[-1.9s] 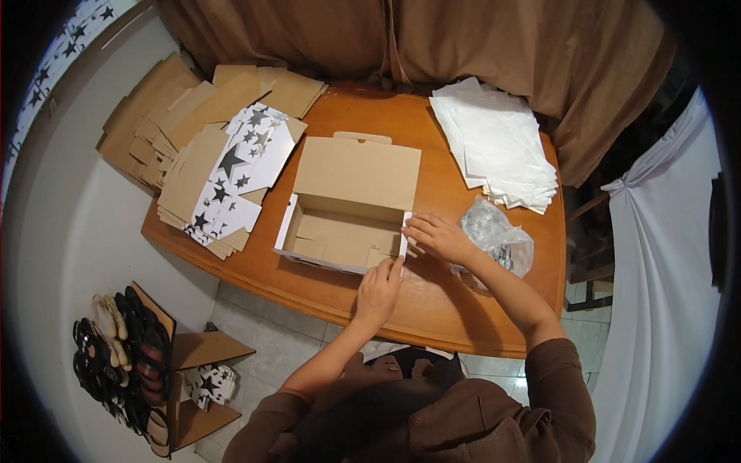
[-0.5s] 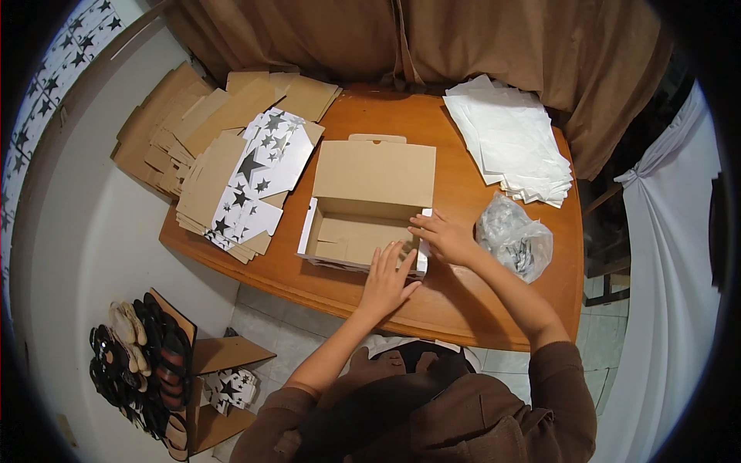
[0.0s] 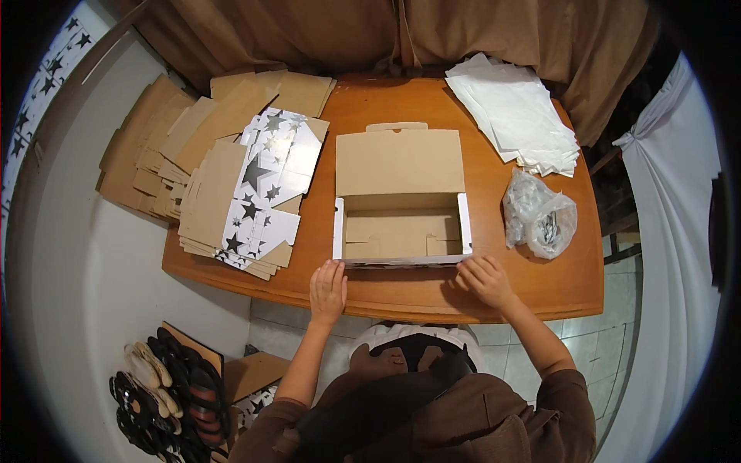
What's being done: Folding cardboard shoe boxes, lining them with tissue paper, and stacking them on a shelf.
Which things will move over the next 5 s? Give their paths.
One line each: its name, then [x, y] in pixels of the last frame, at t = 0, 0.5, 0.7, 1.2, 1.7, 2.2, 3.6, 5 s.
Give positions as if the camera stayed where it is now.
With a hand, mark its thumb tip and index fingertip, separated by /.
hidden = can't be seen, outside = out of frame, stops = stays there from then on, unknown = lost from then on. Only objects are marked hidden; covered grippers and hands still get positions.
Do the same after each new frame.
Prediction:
star-patterned cardboard shoe box: [401, 215] [402, 215] [402, 215] [408, 218] [426, 197] stops
white tissue paper sheet: [513, 113] [513, 113] [513, 113] [513, 113] [513, 113] [514, 115] [432, 118] [421, 208]
left hand: [344, 277]/[342, 263] [338, 269]/[349, 260] [339, 266]/[350, 262] [342, 267]/[351, 262] [396, 240]/[400, 227] [515, 171]/[517, 165] [370, 130]/[367, 129] [421, 236]/[421, 205]
right hand: [464, 278]/[461, 267] [468, 266]/[462, 258] [468, 266]/[463, 258] [470, 273]/[468, 267] [490, 249]/[487, 239] [535, 174]/[532, 169] [510, 141]/[503, 137] [431, 230]/[422, 197]

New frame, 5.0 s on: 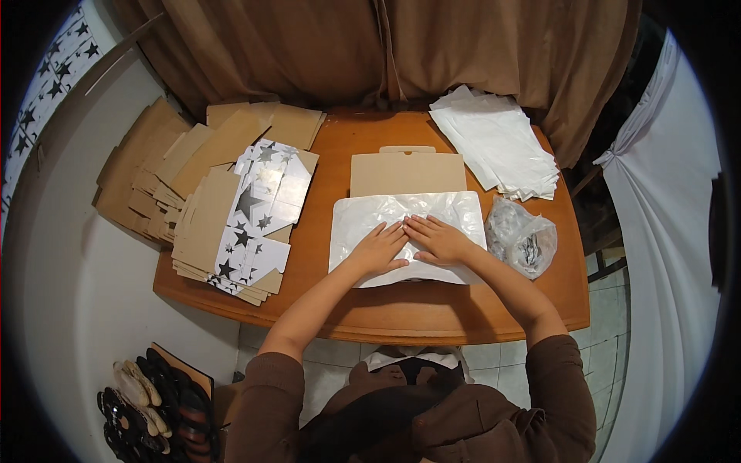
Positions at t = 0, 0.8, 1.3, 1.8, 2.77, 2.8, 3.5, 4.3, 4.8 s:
star-patterned cardboard shoe box: [409, 208] [409, 208] [409, 208] [409, 208] [409, 208] [409, 208] [409, 208] [409, 208] [410, 226]
white tissue paper sheet: [406, 236] [408, 241] [408, 249] stops
small silica gel packet: hidden hidden hidden hidden hidden hidden [545, 246] [440, 244] [379, 254]
left hand: [407, 263]/[406, 233] [405, 266]/[407, 241] [391, 280]/[394, 240] [357, 268]/[369, 236] [508, 277]/[510, 265] [511, 278]/[513, 266] [512, 275]/[511, 265] [416, 254]/[411, 252] [342, 247]/[341, 244]
right hand: [416, 256]/[407, 226] [414, 263]/[406, 236] [440, 271]/[413, 244] [451, 261]/[427, 243] [520, 267]/[516, 259] [524, 264]/[521, 256] [521, 249]/[518, 239] [435, 247]/[432, 244] [409, 245]/[403, 237]

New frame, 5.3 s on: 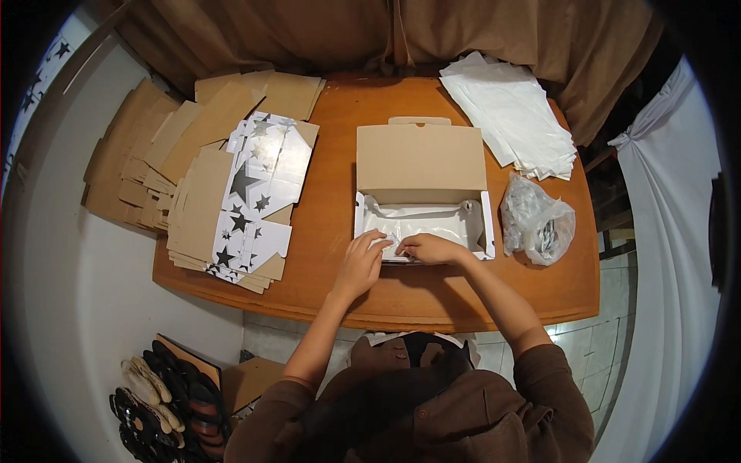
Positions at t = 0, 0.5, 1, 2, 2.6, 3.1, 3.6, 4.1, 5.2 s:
star-patterned cardboard shoe box: [423, 208] [423, 210] [423, 211] [424, 213] [424, 216] [422, 210] [427, 230] [428, 224] [427, 223]
left hand: [381, 253]/[388, 242] [390, 258]/[391, 237] [393, 261]/[392, 238] [429, 266]/[420, 243] [420, 208]/[413, 183] [406, 170]/[400, 143] [382, 194]/[392, 174] [390, 243]/[406, 228] [390, 262]/[396, 253]
right hand: [404, 250]/[398, 252] [385, 250]/[377, 251] [391, 252]/[391, 257] [421, 248]/[425, 259] [442, 176]/[437, 164] [438, 141]/[437, 125] [451, 203]/[457, 193] [445, 255]/[434, 231] [453, 265]/[452, 256]

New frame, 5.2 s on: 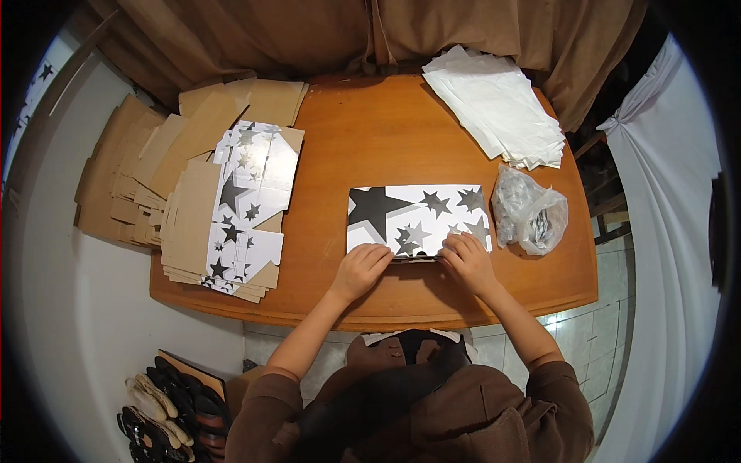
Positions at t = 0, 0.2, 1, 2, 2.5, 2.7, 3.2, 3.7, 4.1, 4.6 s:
star-patterned cardboard shoe box: [418, 221] [418, 221] [418, 223] [417, 223] [417, 223] [418, 223] [419, 219] [424, 212] [425, 210] [441, 239]
left hand: [384, 263]/[389, 253] [385, 264]/[391, 255] [411, 273]/[407, 266] [409, 268]/[410, 261] [413, 263]/[413, 249] [425, 259]/[425, 231] [430, 260]/[423, 209] [387, 229]/[378, 195] [402, 285]/[386, 235] [425, 304]/[428, 292]
right hand: [447, 261]/[445, 253] [446, 265]/[444, 256] [431, 274]/[435, 268] [434, 272]/[431, 264] [431, 268]/[430, 262] [436, 261]/[433, 251] [445, 194]/[445, 182] [453, 234]/[463, 226] [460, 253]/[469, 224] [478, 275]/[477, 254]

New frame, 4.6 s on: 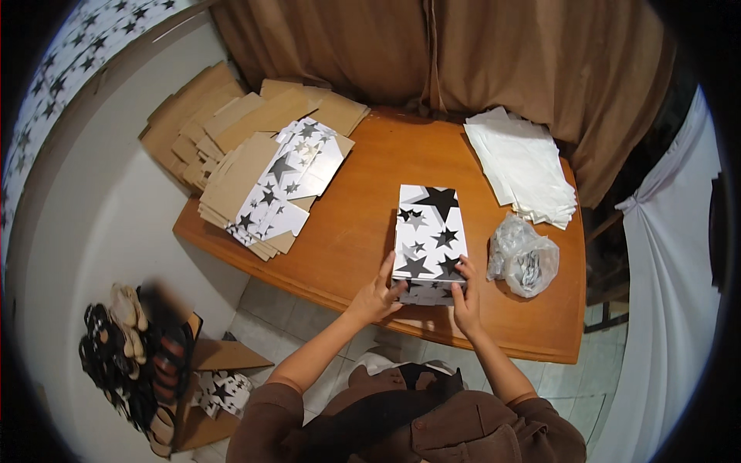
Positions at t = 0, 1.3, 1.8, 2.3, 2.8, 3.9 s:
star-patterned cardboard shoe box: [430, 241] outside hidden hidden hidden hidden
left hand: [403, 302]/[404, 275] outside unknown
right hand: [454, 284]/[458, 265] outside unknown

